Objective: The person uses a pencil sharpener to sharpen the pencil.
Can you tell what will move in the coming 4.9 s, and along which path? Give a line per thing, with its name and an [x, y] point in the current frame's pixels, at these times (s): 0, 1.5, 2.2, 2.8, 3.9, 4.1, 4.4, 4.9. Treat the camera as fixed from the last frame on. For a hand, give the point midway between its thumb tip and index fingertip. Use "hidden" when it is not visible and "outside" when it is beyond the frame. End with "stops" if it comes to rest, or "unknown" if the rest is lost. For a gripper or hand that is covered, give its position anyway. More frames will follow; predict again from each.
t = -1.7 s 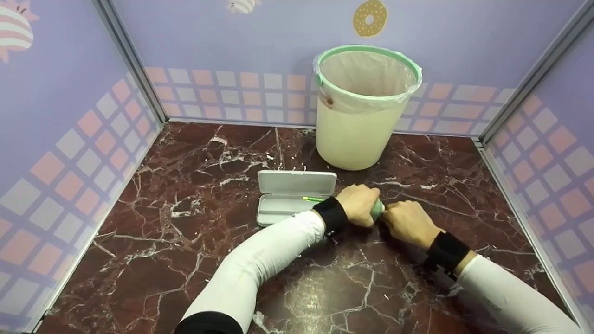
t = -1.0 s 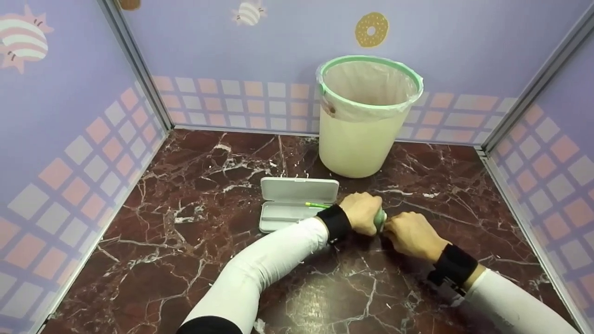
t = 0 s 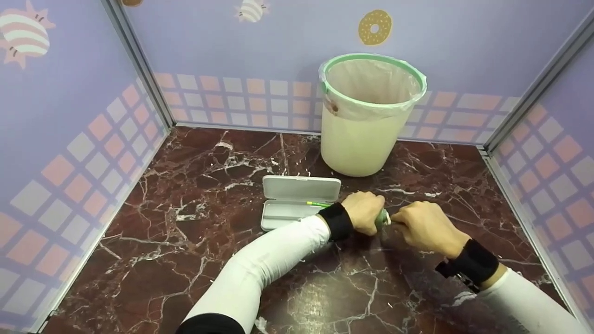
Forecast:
right hand: [397, 226] [400, 215] [396, 215] [397, 210] [399, 202] [397, 203] stops

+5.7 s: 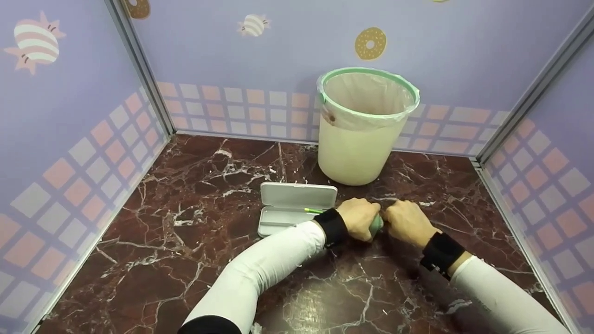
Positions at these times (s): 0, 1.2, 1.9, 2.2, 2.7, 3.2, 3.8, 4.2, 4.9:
right hand: [390, 221] [386, 233] [386, 236] [385, 238] [383, 240] [393, 232] [392, 222] [391, 217] [393, 213]

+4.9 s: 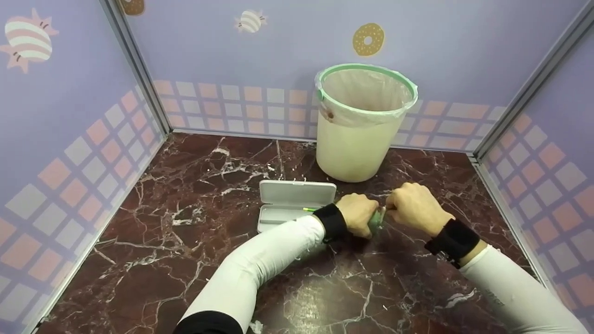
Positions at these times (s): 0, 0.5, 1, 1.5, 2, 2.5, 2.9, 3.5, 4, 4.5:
right hand: [392, 210] [390, 210] [391, 209] [388, 206] [387, 216] [383, 227] [385, 234] [384, 238] [388, 235] [389, 229]

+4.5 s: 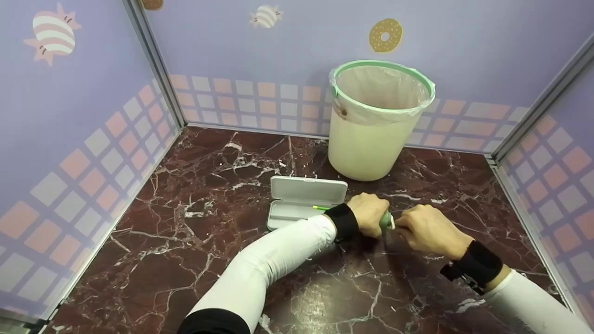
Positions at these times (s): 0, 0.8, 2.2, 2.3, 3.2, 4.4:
right hand: [400, 230] [403, 223] [392, 206] [391, 207] [394, 229] [400, 236]

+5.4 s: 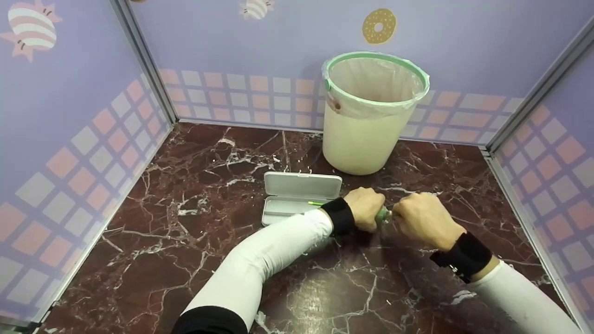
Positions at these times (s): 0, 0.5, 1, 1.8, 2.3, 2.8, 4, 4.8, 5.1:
right hand: [400, 216] [397, 208] [396, 202] [391, 199] [391, 214] [389, 224] [393, 233] [397, 228] [400, 222]

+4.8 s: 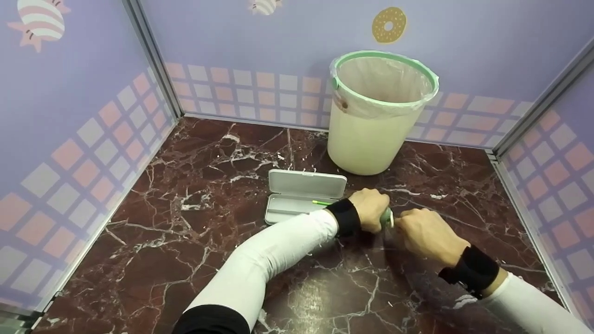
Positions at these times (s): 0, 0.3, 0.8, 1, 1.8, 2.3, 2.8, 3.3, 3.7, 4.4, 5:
right hand: [401, 230] [404, 224] [404, 215] [404, 215] [400, 203] [396, 203] [396, 212] [394, 223] [394, 230] [397, 233] [400, 230]

